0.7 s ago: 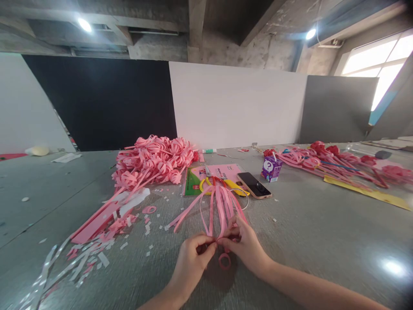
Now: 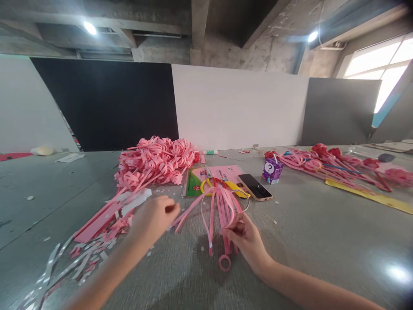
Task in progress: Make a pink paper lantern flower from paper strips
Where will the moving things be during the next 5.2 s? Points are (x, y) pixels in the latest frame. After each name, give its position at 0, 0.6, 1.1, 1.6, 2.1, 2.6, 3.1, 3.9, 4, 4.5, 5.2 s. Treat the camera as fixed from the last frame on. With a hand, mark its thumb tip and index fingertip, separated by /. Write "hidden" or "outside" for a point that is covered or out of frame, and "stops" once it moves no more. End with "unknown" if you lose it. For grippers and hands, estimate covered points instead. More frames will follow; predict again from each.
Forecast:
pink paper strip bundle (lantern flower): (220, 214) (220, 214) (220, 215) (220, 223) stops
left hand: (178, 205)/(169, 219) (210, 257)/(216, 259) (219, 272)/(226, 270) (218, 271)/(224, 271) (218, 273)/(225, 271) (218, 273)/(223, 271) (218, 271)/(222, 271) (218, 275)/(220, 274) (218, 274)/(219, 274) (217, 270)/(221, 273) (220, 269)/(220, 269)
right hand: (225, 230)/(235, 228) (226, 229)/(235, 228) (229, 229)/(238, 229) (232, 268)/(236, 281) (234, 271)/(234, 285) (233, 271)/(234, 286) (236, 266)/(237, 274) (231, 267)/(233, 280) (231, 267)/(233, 277) (241, 280)/(236, 282) (252, 245)/(241, 244)

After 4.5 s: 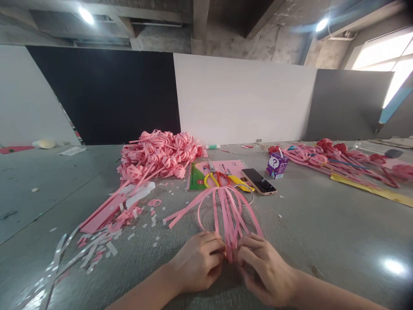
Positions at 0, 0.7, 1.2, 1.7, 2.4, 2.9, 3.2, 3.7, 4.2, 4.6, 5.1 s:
left hand: (223, 261)/(226, 264) (226, 260)/(225, 260) (220, 247)/(221, 254) (219, 247)/(220, 253) (250, 265)/(247, 267) (236, 246)/(234, 262) (237, 248)/(236, 253) (234, 252)/(234, 263) (234, 254)/(235, 267) (234, 251)/(238, 265) (234, 254)/(234, 268)
right hand: (247, 271)/(243, 272) (259, 237)/(247, 236) (248, 223)/(236, 219) (246, 225)/(244, 228) (246, 218)/(240, 211) (233, 242)/(233, 244) (234, 242)/(238, 250) (232, 244)/(235, 252) (236, 239)/(237, 248) (236, 245)/(235, 255) (234, 248)/(233, 257)

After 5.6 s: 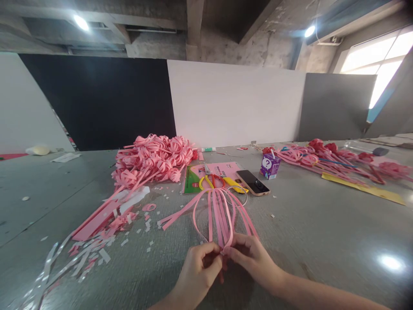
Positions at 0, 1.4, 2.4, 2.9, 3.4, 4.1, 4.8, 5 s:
left hand: (223, 255)/(226, 269) (207, 266)/(219, 271) (206, 267)/(220, 268) (206, 267)/(222, 264) (210, 272)/(217, 269) (208, 267)/(220, 266) (212, 254)/(220, 254) (215, 254)/(219, 259)
right hand: (225, 250)/(225, 259) (235, 256)/(230, 261) (232, 261)/(228, 266) (234, 261)/(230, 267) (238, 263)/(234, 270) (239, 247)/(235, 253) (233, 249)/(229, 255) (232, 252)/(228, 259)

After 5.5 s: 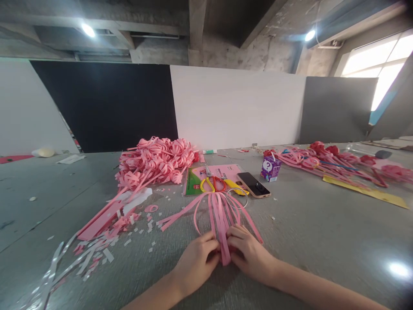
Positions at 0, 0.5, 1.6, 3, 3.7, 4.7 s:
left hand: (218, 253)/(224, 261) (221, 249)/(224, 256) (210, 246)/(219, 237) (213, 238)/(209, 229) (210, 234)/(213, 241) (212, 234)/(215, 245)
right hand: (230, 252)/(227, 256) (232, 247)/(228, 253) (234, 232)/(231, 228) (235, 228)/(234, 233) (239, 266)/(232, 269) (238, 277)/(237, 280)

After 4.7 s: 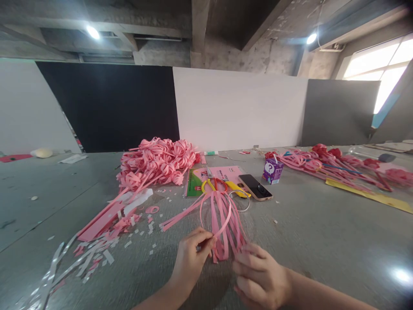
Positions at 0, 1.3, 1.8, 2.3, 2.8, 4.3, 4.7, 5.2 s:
left hand: (214, 237)/(217, 248) (229, 239)/(230, 246) (229, 242)/(228, 248) (227, 240)/(232, 248) (227, 241)/(232, 250) (151, 205)/(155, 207) (200, 234)/(204, 236) (209, 266)/(216, 263)
right hand: (240, 282)/(239, 286) (234, 236)/(233, 244) (234, 232)/(234, 241) (232, 237)/(230, 245) (231, 237)/(231, 249) (235, 232)/(233, 240) (236, 232)/(235, 238) (235, 242)/(231, 248)

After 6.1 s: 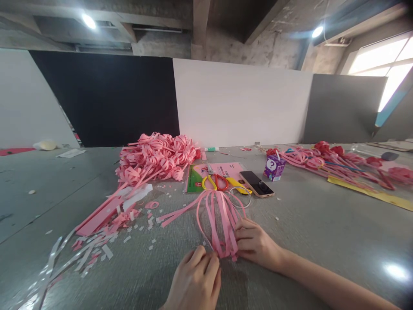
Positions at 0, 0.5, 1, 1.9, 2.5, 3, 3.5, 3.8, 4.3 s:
left hand: (214, 266)/(220, 265) (214, 268)/(221, 268) (214, 269)/(220, 271) (214, 267)/(220, 271) (214, 269)/(219, 273) (212, 266)/(220, 268) (220, 275)/(234, 257) (219, 268)/(235, 266) (217, 279)/(238, 263)
right hand: (233, 250)/(236, 257) (232, 255)/(237, 260) (231, 255)/(236, 260) (231, 252)/(235, 259) (238, 256)/(236, 260) (236, 254)/(235, 254) (234, 246)/(237, 249) (239, 243)/(241, 247) (235, 250)/(242, 250)

